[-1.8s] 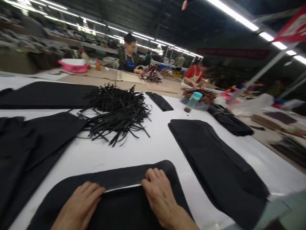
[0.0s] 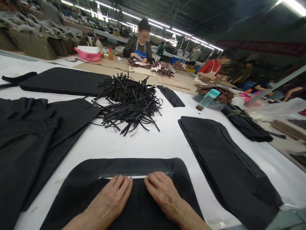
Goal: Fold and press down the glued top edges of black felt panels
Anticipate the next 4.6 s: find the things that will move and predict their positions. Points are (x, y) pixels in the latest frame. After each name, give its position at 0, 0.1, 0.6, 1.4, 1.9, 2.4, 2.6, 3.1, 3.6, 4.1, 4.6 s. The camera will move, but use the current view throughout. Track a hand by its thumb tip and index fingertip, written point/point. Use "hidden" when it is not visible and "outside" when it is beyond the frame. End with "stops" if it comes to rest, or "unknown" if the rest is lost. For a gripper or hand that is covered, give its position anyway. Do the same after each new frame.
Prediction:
black felt panel with a slit: (131, 199) (134, 199) (129, 194) (130, 190) (132, 190) (128, 190) (126, 191) (125, 189) (124, 190) (130, 190) (131, 189)
left hand: (122, 190)/(132, 180) (123, 192)/(133, 180) (118, 196)/(130, 181) (117, 191)/(129, 175) (122, 186)/(130, 172) (105, 185)/(113, 178) (98, 186)/(108, 181) (86, 183)/(99, 179) (81, 181)/(94, 179) (80, 193)/(105, 181) (81, 191)/(102, 181)
right hand: (148, 185)/(145, 183) (153, 185)/(150, 183) (169, 182)/(162, 175) (171, 178)/(162, 169) (161, 178)/(153, 173) (138, 182)/(128, 176) (138, 182)/(127, 175) (138, 183)/(127, 177) (111, 184)/(102, 176) (125, 183)/(121, 173) (166, 181)/(156, 172)

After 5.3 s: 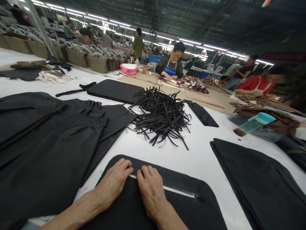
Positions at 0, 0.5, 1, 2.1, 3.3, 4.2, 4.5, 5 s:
black felt panel with a slit: (148, 201) (148, 202) (149, 201) (148, 201) (153, 204) (153, 206) (152, 205) (152, 203)
left hand: (127, 172)/(134, 176) (131, 173)/(134, 178) (131, 173)/(135, 175) (132, 167)/(133, 173) (139, 188)/(154, 178) (139, 186)/(151, 180) (139, 188)/(153, 180) (144, 192)/(153, 182)
right hand: (141, 178)/(138, 177) (142, 176)/(140, 178) (155, 178)/(152, 182) (164, 178)/(161, 181) (165, 175)/(162, 178) (163, 177)/(159, 180) (170, 184)/(166, 178) (181, 185)/(180, 189)

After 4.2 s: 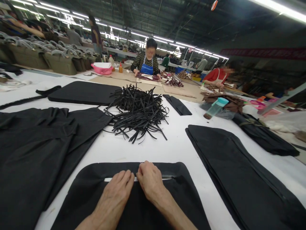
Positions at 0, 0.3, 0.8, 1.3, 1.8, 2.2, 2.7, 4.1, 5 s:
black felt panel with a slit: (134, 201) (133, 200) (133, 198) (134, 197) (134, 195) (134, 194) (134, 195) (135, 194) (133, 200)
left hand: (118, 187)/(131, 177) (119, 188)/(134, 177) (125, 191)/(135, 178) (132, 189)/(142, 176) (144, 189)/(153, 176) (145, 188)/(154, 175) (148, 183)/(162, 174) (149, 182)/(164, 173) (140, 185)/(150, 173)
right hand: (142, 171)/(140, 175) (149, 175)/(145, 171) (160, 173)/(159, 177) (160, 173)/(159, 176) (160, 175)/(159, 173) (166, 174)/(167, 174) (167, 174)/(169, 172) (177, 169)/(172, 170) (157, 174)/(161, 174)

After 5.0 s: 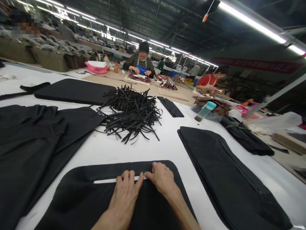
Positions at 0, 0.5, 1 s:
black felt panel with a slit: (123, 201) (120, 203) (113, 204)
left hand: (131, 185)/(141, 174) (90, 210)/(108, 193) (100, 208)/(106, 193)
right hand: (149, 174)/(153, 174) (155, 175)/(154, 172) (102, 179)/(101, 182)

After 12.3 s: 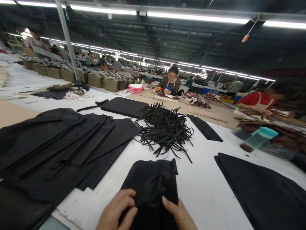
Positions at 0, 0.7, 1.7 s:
black felt panel with a slit: (151, 195) (165, 205) (161, 196)
left hand: (135, 206)/(134, 210) (147, 212)/(152, 181) (157, 182)/(159, 187)
right hand: (164, 197)/(157, 191) (183, 204)/(172, 198) (174, 186)/(165, 188)

